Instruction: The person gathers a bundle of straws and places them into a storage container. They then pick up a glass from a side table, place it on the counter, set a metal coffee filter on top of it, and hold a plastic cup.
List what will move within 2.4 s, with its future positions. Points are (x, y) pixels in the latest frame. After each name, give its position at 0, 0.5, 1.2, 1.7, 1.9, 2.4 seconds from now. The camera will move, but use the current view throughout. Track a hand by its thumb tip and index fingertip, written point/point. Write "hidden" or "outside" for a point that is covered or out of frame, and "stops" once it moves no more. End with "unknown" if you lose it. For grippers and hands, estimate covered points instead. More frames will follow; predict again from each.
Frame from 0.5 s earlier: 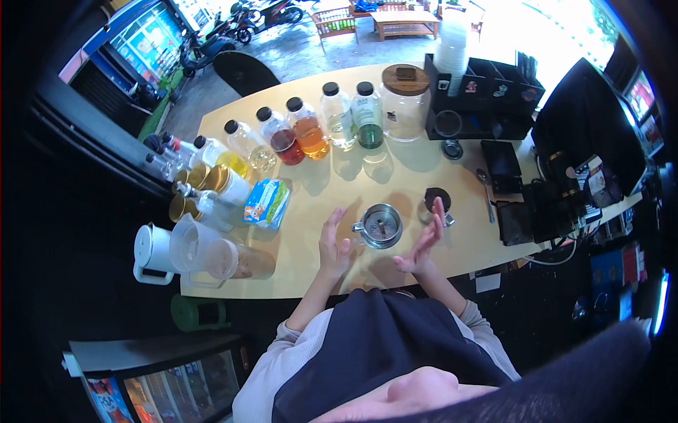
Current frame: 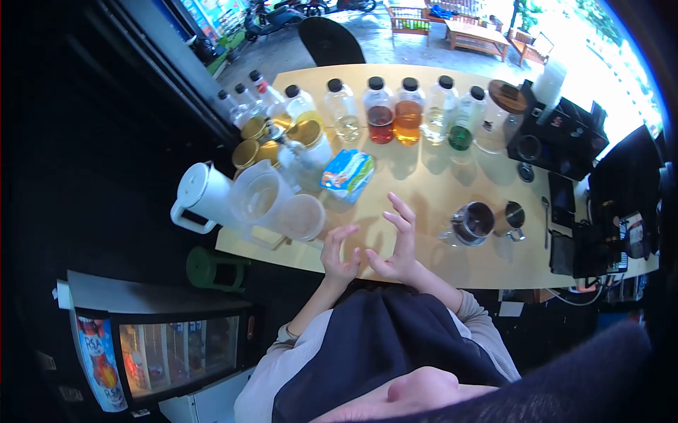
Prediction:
translucent plastic container with round lid: (303, 218) (311, 218) (364, 218) (394, 233) stops
left hand: (362, 247)/(351, 224) (328, 238)/(303, 219) (373, 234)/(356, 212) (399, 254)/(382, 223) (396, 252)/(381, 224) (390, 251)/(381, 225)
right hand: (369, 246)/(388, 209) (300, 243)/(312, 193) (333, 236)/(375, 198) (369, 247)/(412, 216) (370, 247)/(409, 215) (371, 250)/(400, 218)

